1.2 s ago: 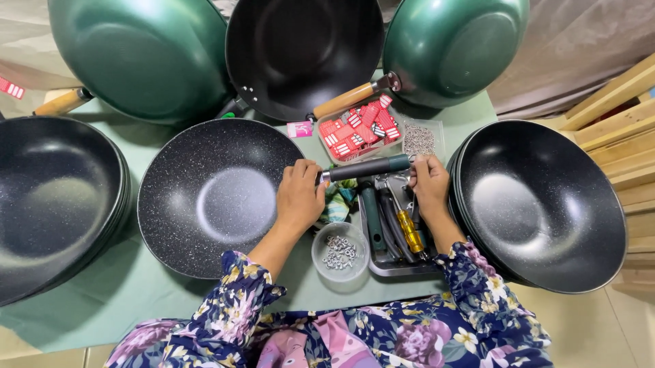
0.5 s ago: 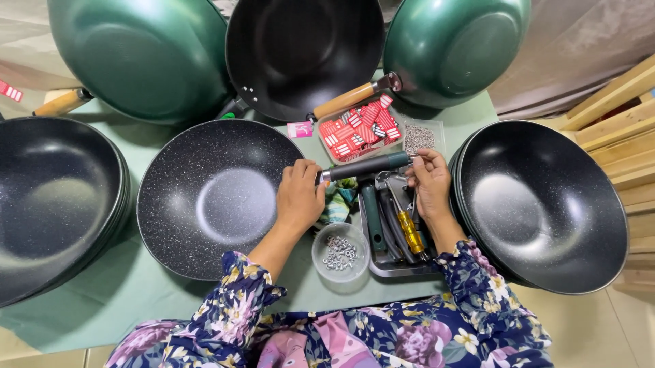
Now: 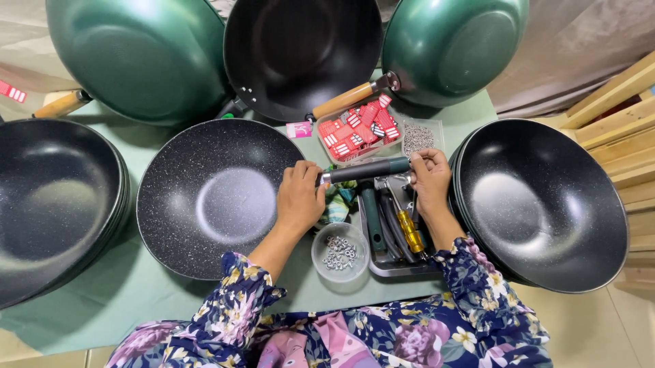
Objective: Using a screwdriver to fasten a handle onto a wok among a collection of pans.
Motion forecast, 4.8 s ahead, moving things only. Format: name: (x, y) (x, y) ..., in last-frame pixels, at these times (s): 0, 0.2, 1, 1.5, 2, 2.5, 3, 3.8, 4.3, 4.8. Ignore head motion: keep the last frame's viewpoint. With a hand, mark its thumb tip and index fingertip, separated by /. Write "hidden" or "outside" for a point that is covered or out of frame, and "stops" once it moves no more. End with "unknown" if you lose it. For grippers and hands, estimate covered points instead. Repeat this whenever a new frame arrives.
left hand: (325, 186)/(318, 174) (324, 185)/(317, 174) (323, 186)/(318, 174) (323, 187)/(318, 175) (324, 189)/(318, 176) (331, 186)/(318, 176) (390, 90)/(395, 103) (395, 104)/(402, 124) (408, 115)/(406, 122) (416, 126)/(423, 122)
right hand: (413, 154)/(419, 153) (417, 158)/(414, 149) (413, 153)/(408, 159) (413, 152)/(410, 167) (414, 155)/(410, 172) (421, 147)/(421, 134) (418, 95)/(416, 97) (420, 124)/(421, 126) (425, 106)/(424, 104) (429, 108)/(425, 105)

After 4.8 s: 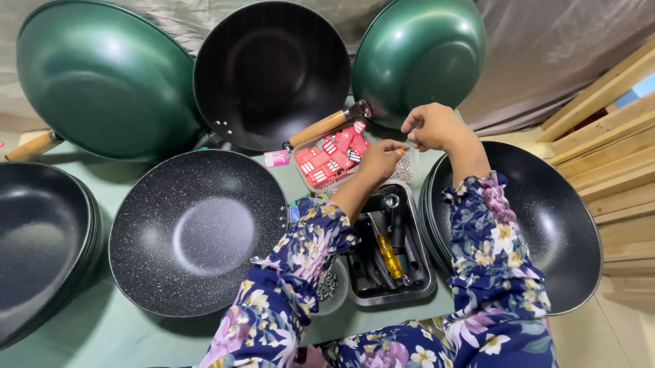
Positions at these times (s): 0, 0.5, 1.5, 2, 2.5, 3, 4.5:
small silver ball chain: (405, 146) (388, 171) (361, 227) (383, 223) (393, 219) (400, 209) hidden
left hand: (401, 152)/(408, 147) (384, 175)/(389, 174) (364, 225)/(359, 217) (372, 218)/(372, 218) (384, 203)/(385, 197) (394, 209)/(397, 204) (316, 155)/(316, 150)
right hand: (411, 136)/(407, 133) (397, 153)/(388, 151) (362, 232)/(359, 220) (390, 215)/(388, 212) (397, 213)/(397, 213) (399, 209)/(397, 206) (331, 160)/(332, 163)

